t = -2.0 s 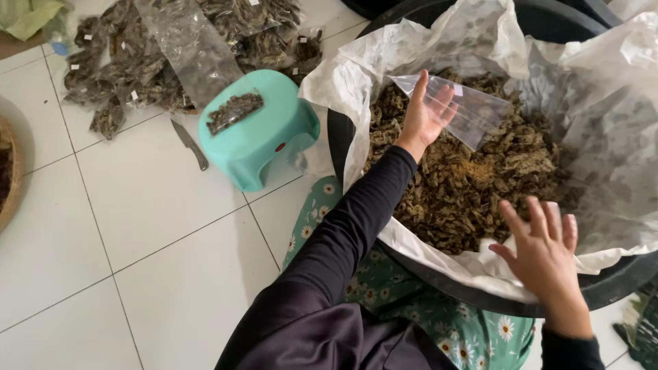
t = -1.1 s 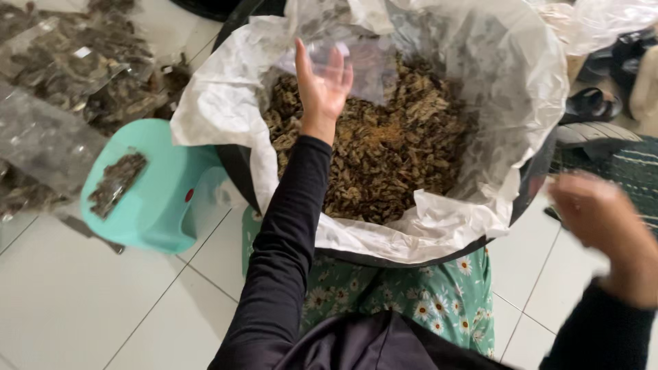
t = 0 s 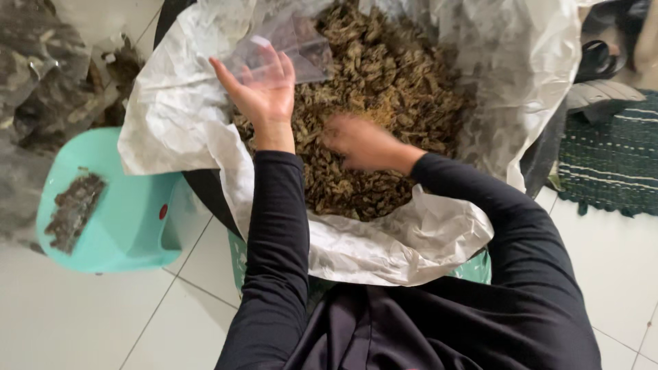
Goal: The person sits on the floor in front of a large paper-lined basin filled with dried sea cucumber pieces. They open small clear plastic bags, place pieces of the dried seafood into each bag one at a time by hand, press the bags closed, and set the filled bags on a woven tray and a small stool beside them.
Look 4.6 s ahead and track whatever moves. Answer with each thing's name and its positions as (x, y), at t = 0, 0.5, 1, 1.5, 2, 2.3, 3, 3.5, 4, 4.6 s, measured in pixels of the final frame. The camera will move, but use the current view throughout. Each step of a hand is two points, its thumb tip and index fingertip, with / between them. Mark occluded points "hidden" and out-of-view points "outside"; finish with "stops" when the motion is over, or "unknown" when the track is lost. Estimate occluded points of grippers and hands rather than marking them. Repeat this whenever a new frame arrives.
small clear plastic bag: (280, 57) (281, 56) (310, 53) (301, 44) (287, 44) (298, 47) (306, 48) (301, 48) (300, 49) (312, 49)
handful of dried sea cucumber pieces: hidden hidden (391, 12) (328, 28) (286, 57) (295, 61) (300, 65) (295, 64) (295, 66) (301, 75)
handful of dried sea cucumber pieces: hidden hidden hidden hidden hidden hidden hidden hidden (399, 48) (346, 1)
left hand: (215, 62)/(235, 42) (216, 62)/(244, 53) (244, 53)/(265, 61) (235, 61)/(283, 41) (223, 58)/(279, 50) (230, 54)/(273, 52) (240, 53)/(272, 63) (237, 54)/(276, 42) (234, 65)/(270, 66) (252, 67)/(305, 73)
right hand: (344, 161)/(317, 139) (340, 157)/(317, 150) (379, 45)/outside (353, 9)/outside (367, 200)/(342, 183) (372, 197)/(346, 191) (368, 206)/(340, 209) (353, 207)/(335, 209) (390, 64)/(391, 43) (350, 25)/outside

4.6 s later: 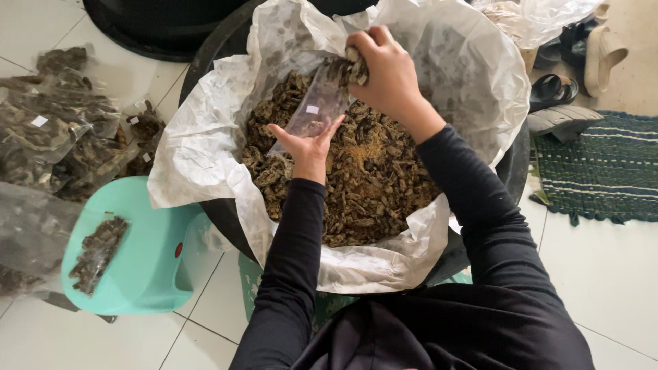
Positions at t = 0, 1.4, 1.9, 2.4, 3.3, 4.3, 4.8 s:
small clear plastic bag: (317, 106) (311, 96) (314, 109) (324, 98) (286, 106) (323, 113) (317, 117)
handful of dried sea cucumber pieces: (347, 69) (321, 90) (314, 106) (326, 97) (283, 111) (320, 127) hidden
left hand: (270, 123)/(311, 125) (267, 116)/(301, 93) (274, 117)/(297, 94) (303, 98)/(313, 87) (251, 105)/(260, 101) (294, 112)/(306, 103) (290, 116)/(303, 106)
right hand: (351, 85)/(349, 43) (354, 100)/(345, 88) (346, 155)/(336, 139) (356, 127)/(354, 120) (327, 191)/(298, 179) (357, 112)/(358, 92) (334, 145)/(335, 118)

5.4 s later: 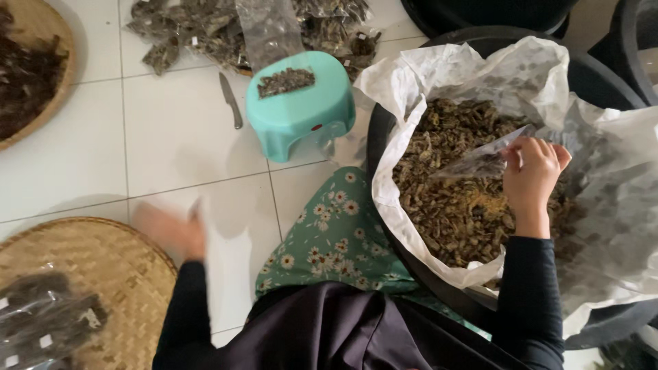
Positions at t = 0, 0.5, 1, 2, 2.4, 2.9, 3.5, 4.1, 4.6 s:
small clear plastic bag: (491, 154) (465, 154) (461, 151) (461, 150) (460, 157) (485, 187) (517, 175) (527, 182) (530, 169)
round woven bamboo tray: (77, 303) (94, 299) (143, 234) (152, 212) (325, 141) stops
left hand: (203, 192)/(141, 196) (230, 255)/(207, 236) (255, 276)/(261, 250) (256, 279)/(264, 253) (261, 279)/(264, 251) (253, 278)/(266, 248) (258, 265)/(264, 238) (453, 206)/(446, 202) (495, 144)/(516, 169)
right hand: (508, 151)/(514, 155) (479, 152)/(481, 156) (478, 154)/(481, 158) (471, 152)/(476, 155) (477, 160)/(479, 160) (500, 188)/(499, 187) (525, 184)/(528, 181) (547, 184)/(550, 184) (542, 183)/(550, 177)

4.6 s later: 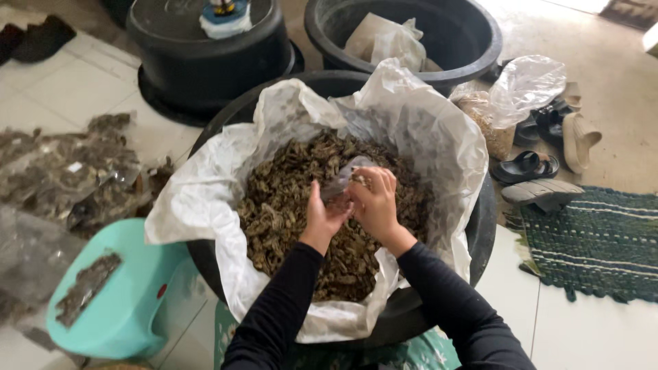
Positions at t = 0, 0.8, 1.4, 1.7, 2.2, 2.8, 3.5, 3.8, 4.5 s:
small clear plastic bag: (344, 182) (317, 184) (321, 186) stops
left hand: (313, 179)/(343, 182) (295, 173)/(310, 172) (304, 173)/(316, 174) stops
right hand: (353, 194)/(352, 187) (327, 213)/(319, 195) stops

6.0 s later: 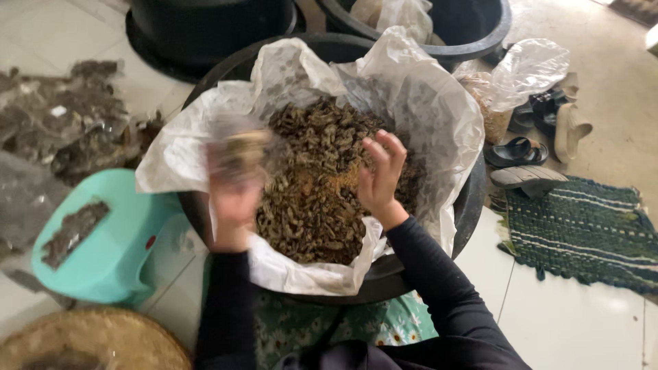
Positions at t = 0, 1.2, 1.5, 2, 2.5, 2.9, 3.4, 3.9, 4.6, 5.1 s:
small clear plastic bag: (245, 152) (109, 347) (116, 346) (115, 340) (110, 348) (107, 350) outside outside hidden hidden
left hand: (218, 158)/(225, 140) (88, 352)/(108, 333) (94, 348)/(116, 327) (93, 347)/(112, 329) (90, 358)/(116, 333) (87, 359)/(114, 333) outside/(105, 368) (183, 265)/(166, 256) (172, 266)/(165, 263) (335, 153)/(338, 149)
right hand: (361, 165)/(365, 142) (331, 163)/(333, 146) (332, 163)/(334, 146) (334, 163)/(334, 145) (331, 162)/(332, 147) (330, 162)/(331, 147) (334, 165)/(333, 150) (344, 156)/(345, 142) (331, 165)/(334, 148) (398, 137)/(380, 128)

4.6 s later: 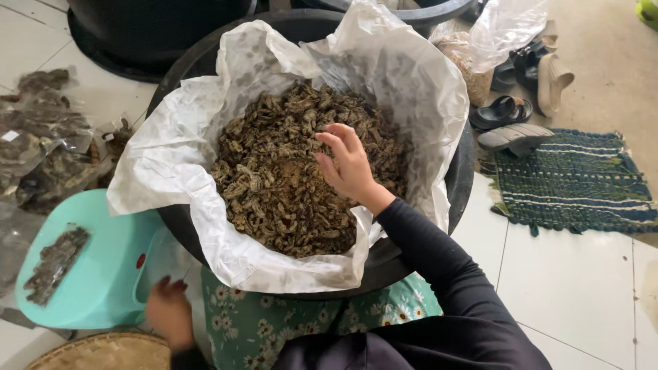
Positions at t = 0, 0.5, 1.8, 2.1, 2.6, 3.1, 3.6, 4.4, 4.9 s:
small clear plastic bag: hidden (316, 99) (265, 132) (274, 114) (325, 138) (243, 117) (244, 118) (244, 116) (250, 117)
left hand: (169, 279)/(162, 277) (320, 142)/(323, 136) (339, 157)/(324, 150) (242, 128)/(247, 104) (307, 136)/(302, 100) (172, 122)/(189, 110) (170, 123)/(195, 112) (178, 119)/(203, 112) (182, 118)/(205, 111)
right hand: (318, 154)/(319, 136) (384, 115)/(364, 107) (317, 169)/(314, 163) (316, 167)/(293, 146) (320, 149)/(314, 122) (288, 172)/(269, 145) (289, 161)/(271, 148) (287, 141)/(269, 121) (265, 144)/(258, 122)

